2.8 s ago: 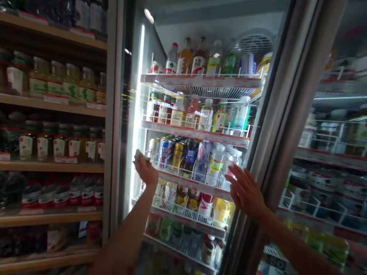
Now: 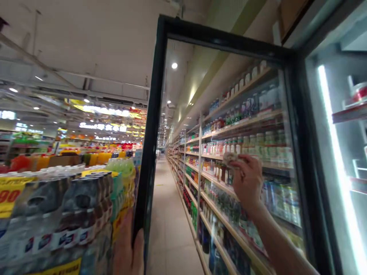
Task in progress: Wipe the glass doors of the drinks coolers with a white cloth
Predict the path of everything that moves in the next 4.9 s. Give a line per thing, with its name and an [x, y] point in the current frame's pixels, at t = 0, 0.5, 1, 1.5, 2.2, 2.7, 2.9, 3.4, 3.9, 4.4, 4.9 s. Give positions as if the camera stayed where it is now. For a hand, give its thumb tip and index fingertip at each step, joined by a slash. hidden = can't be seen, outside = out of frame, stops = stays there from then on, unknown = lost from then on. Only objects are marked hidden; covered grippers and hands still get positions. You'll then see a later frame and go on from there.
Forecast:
white cloth: [231, 160] [245, 132] [222, 154] [231, 172] [278, 174] [255, 195] [267, 206] [261, 198] [254, 204] [217, 202] [259, 218]
black-framed glass cooler door: [224, 176] [219, 173] [226, 181] [227, 179] [220, 182] [215, 184] [215, 187] [212, 193] [214, 188] [213, 194] [222, 198]
left hand: [143, 230]/[134, 209] [184, 193]/[183, 178] [196, 189]/[187, 174] [200, 193]/[188, 176] [231, 193]/[232, 174] [270, 209]/[259, 184] [269, 211]/[262, 187] [255, 209]/[254, 188] [242, 204]/[243, 186] [224, 217]/[228, 195] [241, 217]/[246, 190]
right hand: [239, 165]/[229, 162] [234, 147]/[232, 134] [231, 160]/[227, 148] [234, 182]/[232, 166] [266, 187]/[271, 170] [245, 220]/[237, 200] [274, 216]/[270, 197] [260, 226]/[269, 209] [255, 227]/[262, 210] [258, 228]/[259, 209] [272, 251]/[282, 229]

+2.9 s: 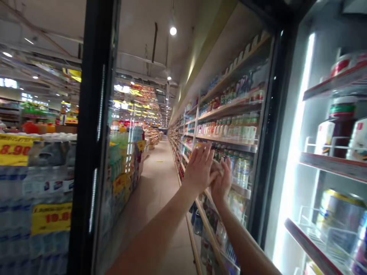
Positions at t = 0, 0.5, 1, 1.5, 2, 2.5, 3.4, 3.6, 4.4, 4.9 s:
white cloth: [216, 167] [208, 158] [201, 162] [162, 153] [189, 165] [186, 160] [213, 177] [212, 180] [226, 177] [197, 192]
black-framed glass cooler door: [189, 157] [184, 160] [186, 155] [185, 161] [186, 164] [184, 158] [183, 161] [184, 164] [186, 167] [187, 164]
left hand: [216, 170]/[215, 152] [199, 165]/[203, 150] [189, 160]/[194, 148] [167, 165]/[170, 148] [178, 165]/[182, 144] [179, 179]/[170, 151] [177, 190]/[171, 169] [177, 192]/[171, 171] [176, 200]/[171, 177] [175, 198]/[171, 176]
right hand: [219, 175]/[220, 161] [205, 180]/[209, 166] [201, 180]/[204, 166] [202, 180]/[203, 166] [198, 189]/[202, 172] [191, 171]/[191, 156] [207, 191]/[212, 178] [205, 194]/[208, 180] [218, 191]/[220, 180] [204, 196]/[205, 183]

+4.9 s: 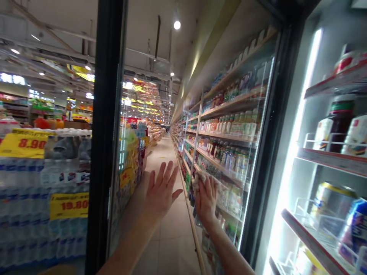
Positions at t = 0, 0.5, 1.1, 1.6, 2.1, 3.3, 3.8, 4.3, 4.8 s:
white cloth: [201, 183] [230, 168] [213, 154] [239, 123] [260, 123] [174, 105] [166, 97] [182, 110] [203, 139]
black-framed glass cooler door: [192, 157] [190, 155] [189, 152] [188, 152] [190, 147] [195, 147] [196, 146] [197, 151] [197, 153]
left hand: [181, 186]/[178, 166] [183, 186]/[178, 166] [183, 186]/[177, 167] [182, 185]/[177, 165] [180, 184]/[178, 166] [180, 106]/[174, 87] [173, 100]/[168, 82] [187, 120]/[189, 106] [194, 144]/[202, 134]
right hand: [207, 186]/[208, 174] [217, 182]/[218, 170] [217, 163]/[217, 151] [232, 136]/[232, 121] [247, 126]/[250, 116] [216, 134]/[220, 120] [215, 134]/[217, 121] [212, 133]/[215, 121] [212, 133]/[215, 120]

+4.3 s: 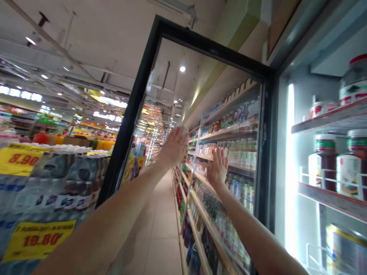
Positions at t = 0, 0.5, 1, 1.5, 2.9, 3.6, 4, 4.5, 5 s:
white cloth: [182, 139] [202, 167] [165, 165] [161, 163] [159, 158] [167, 148] [172, 149] [178, 160] [164, 145]
left hand: [186, 149]/[189, 136] [191, 172]/[200, 163] [168, 170]/[173, 156] [162, 168]/[165, 153] [164, 164]/[165, 147] [174, 162]/[176, 146] [176, 158]/[178, 143] [178, 164]/[185, 152] [171, 152]/[171, 138]

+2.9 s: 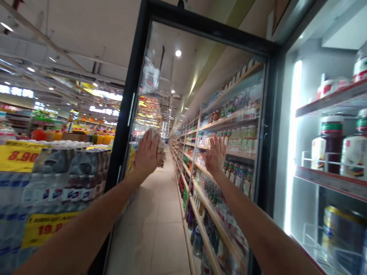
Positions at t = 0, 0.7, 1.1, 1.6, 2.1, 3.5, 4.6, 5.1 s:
white cloth: [157, 148] [165, 138] [170, 138] [176, 150] [161, 135] [154, 161] [188, 159] [177, 144]
left hand: [162, 154]/[162, 137] [173, 152]/[174, 136] [175, 147]/[176, 132] [176, 153]/[183, 141] [169, 141]/[168, 127] [156, 170]/[165, 158] [186, 166]/[196, 158] [179, 159]/[178, 141]
right hand: [209, 150]/[211, 138] [209, 150]/[211, 138] [210, 151]/[211, 139] [210, 150]/[211, 139] [210, 150]/[211, 139] [209, 151]/[211, 140] [211, 151]/[211, 139] [178, 151]/[182, 134]

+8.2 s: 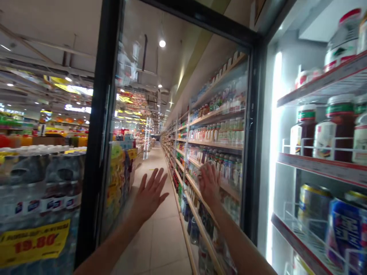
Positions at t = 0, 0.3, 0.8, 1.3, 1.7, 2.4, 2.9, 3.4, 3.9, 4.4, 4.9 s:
white cloth: [206, 170] [181, 186] [195, 189] [215, 184] [228, 171] [201, 166] [221, 144] [237, 136] [219, 123] [156, 126] [115, 171]
left hand: [165, 186]/[164, 168] [166, 193]/[165, 176] [167, 192]/[165, 176] [167, 192]/[165, 176] [166, 192]/[165, 176] [167, 192]/[165, 176] [165, 193]/[165, 177] [158, 160]/[150, 142] [156, 160]/[151, 144] [120, 172]/[114, 153] [104, 182]/[102, 160]
right hand: [202, 179]/[201, 169] [184, 193]/[181, 183] [194, 196]/[190, 188] [209, 188]/[209, 177] [218, 175]/[220, 165] [200, 173]/[196, 165] [214, 150]/[212, 140] [230, 134]/[234, 127] [210, 128]/[212, 119] [153, 142]/[149, 131] [111, 193]/[101, 184]

